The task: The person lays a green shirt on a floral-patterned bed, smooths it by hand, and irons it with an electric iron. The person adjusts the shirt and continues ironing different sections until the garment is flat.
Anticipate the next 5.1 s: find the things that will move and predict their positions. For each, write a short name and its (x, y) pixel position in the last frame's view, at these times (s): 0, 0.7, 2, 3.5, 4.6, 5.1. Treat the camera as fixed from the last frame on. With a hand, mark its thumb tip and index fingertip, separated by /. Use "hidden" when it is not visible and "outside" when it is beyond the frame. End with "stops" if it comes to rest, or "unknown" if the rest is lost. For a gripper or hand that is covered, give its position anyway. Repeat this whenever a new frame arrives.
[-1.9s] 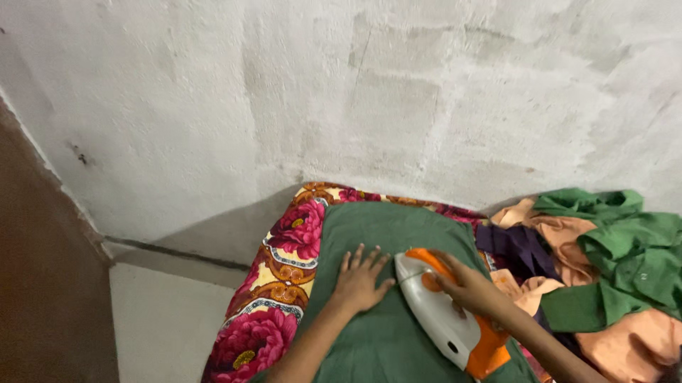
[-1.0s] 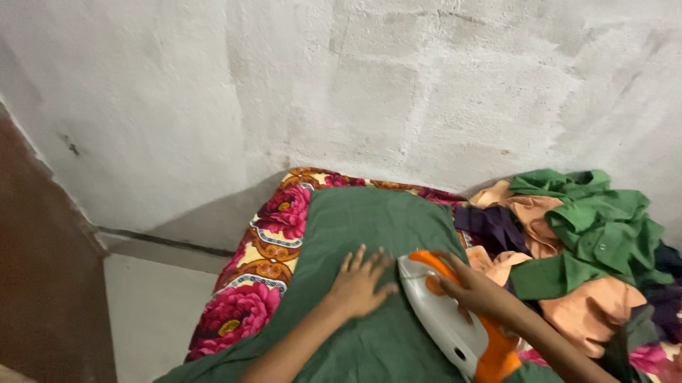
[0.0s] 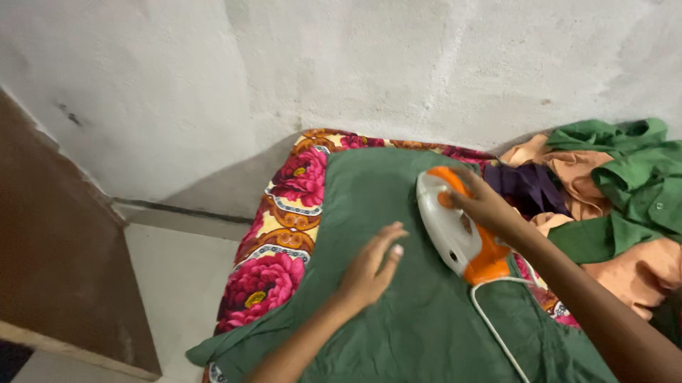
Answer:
white and orange electric iron: (460, 226) (395, 261) (396, 295) (508, 380) outside outside
left hand: (399, 250)/(403, 231) (338, 287)/(334, 251) (338, 323)/(320, 272) (437, 377)/(417, 319) outside (681, 325)/outside
right hand: (444, 194)/(443, 168) (372, 231)/(370, 203) (367, 266)/(360, 231) (498, 359)/(487, 298) outside outside

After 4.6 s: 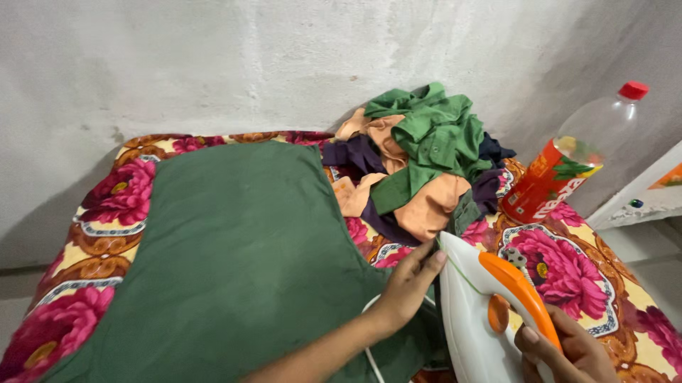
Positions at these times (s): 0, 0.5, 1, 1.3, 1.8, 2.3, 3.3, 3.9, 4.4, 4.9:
white and orange electric iron: (496, 319) (487, 309) (477, 310) (472, 309) (464, 317) (464, 320) (464, 322) (480, 297) (470, 289) (476, 288)
left hand: (443, 254)/(452, 239) (430, 233)/(442, 236) (413, 236)/(417, 238) (408, 238)/(414, 239) (400, 247)/(401, 250) (398, 264)/(404, 269) (406, 318)/(415, 315) (420, 273)/(424, 244) (413, 272)/(417, 256) (422, 280)/(417, 266)
right hand: (525, 331)/(520, 311) (518, 332)/(522, 307) (502, 335)/(513, 303) (497, 333)/(507, 300) (488, 335)/(499, 299) (491, 336)/(501, 301) (492, 343)/(494, 308) (509, 290)/(499, 284) (516, 288)/(495, 277) (521, 281)/(502, 276)

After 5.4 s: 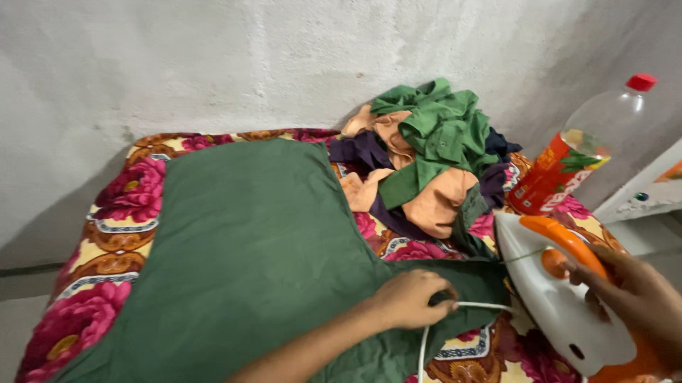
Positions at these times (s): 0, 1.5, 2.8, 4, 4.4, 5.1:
white and orange electric iron: (570, 295) (621, 290) hidden hidden hidden hidden
left hand: (453, 306)/(450, 293) (407, 342)/(412, 296) (306, 377)/(310, 323) (205, 254)/(210, 234) (275, 303)/(271, 251) (184, 257)/(191, 241)
right hand: (568, 268)/(574, 273) (492, 283)/(502, 253) (403, 295)/(391, 261) (398, 347)/(381, 328) (405, 347)/(390, 325) (392, 346)/(386, 333)

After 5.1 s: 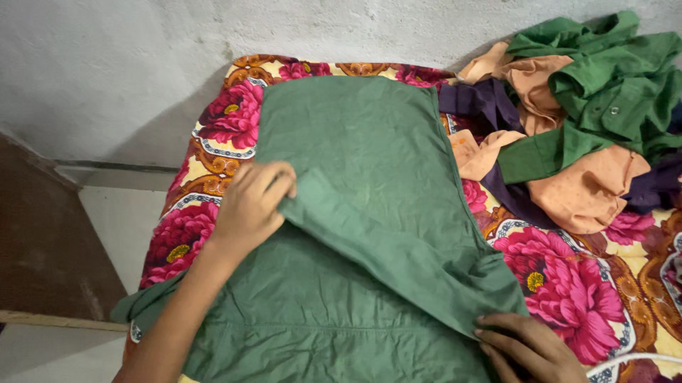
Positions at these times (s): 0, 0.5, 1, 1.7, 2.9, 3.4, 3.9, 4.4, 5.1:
dark green long-sleeved shirt: (352, 239) (346, 244) (351, 235) (347, 225) (316, 211) (346, 167) (344, 160) (344, 165) (349, 227)
left hand: (278, 205)/(287, 190) (302, 199)/(288, 178) (287, 151)/(269, 135) (276, 155)/(264, 137) (267, 118)/(268, 91) (299, 107)/(286, 89) (291, 105)/(283, 89) (343, 134)/(334, 108) (346, 141)/(335, 106)
right hand: (487, 344)/(484, 330) (492, 296)/(488, 270) (482, 266)/(480, 249) (489, 236)/(488, 213) (328, 142)/(328, 146) (348, 120)/(353, 119) (349, 119)/(350, 119) (351, 121)/(352, 121) (362, 188)/(359, 159)

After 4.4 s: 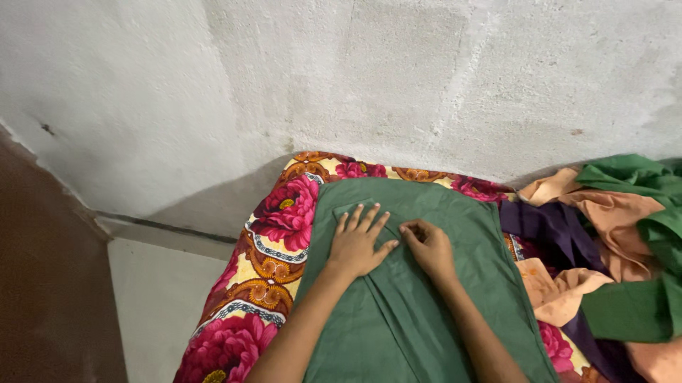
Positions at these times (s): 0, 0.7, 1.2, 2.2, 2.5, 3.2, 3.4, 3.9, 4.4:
dark green long-sleeved shirt: (405, 298) outside stops
left hand: (395, 243)/(386, 211) (399, 254)/(390, 215) outside outside outside outside outside outside outside
right hand: (404, 229)/(403, 227) (416, 317)/(414, 280) outside outside outside outside outside outside outside

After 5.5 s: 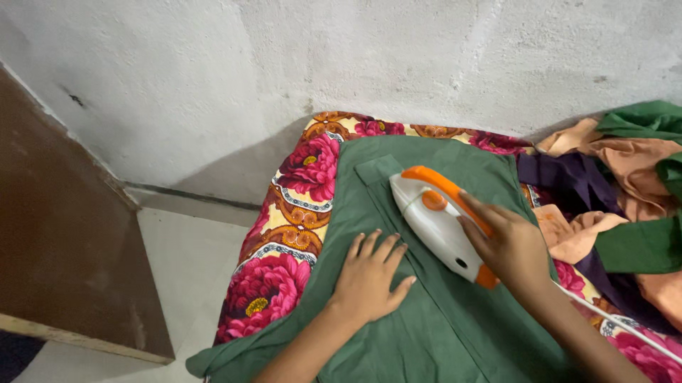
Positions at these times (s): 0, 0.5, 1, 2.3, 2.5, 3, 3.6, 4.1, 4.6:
white and orange electric iron: (443, 224) (447, 229) (400, 186) (467, 269) (452, 239) (439, 221) (434, 202) (469, 279) (465, 263)
left hand: (411, 282)/(403, 247) (409, 285)/(395, 255) (406, 281)/(392, 249) (395, 250)/(383, 227) (386, 233)/(380, 202) (383, 237)/(377, 207) (383, 235)/(377, 205) (386, 238)/(373, 206) (389, 242)/(372, 205)
right hand: (463, 223)/(463, 192) (463, 220)/(464, 188) (417, 181)/(420, 155) (465, 255)/(469, 215) (444, 223)/(441, 185) (437, 206)/(428, 167) (433, 188)/(426, 150) (473, 264)/(458, 217) (461, 245)/(445, 199)

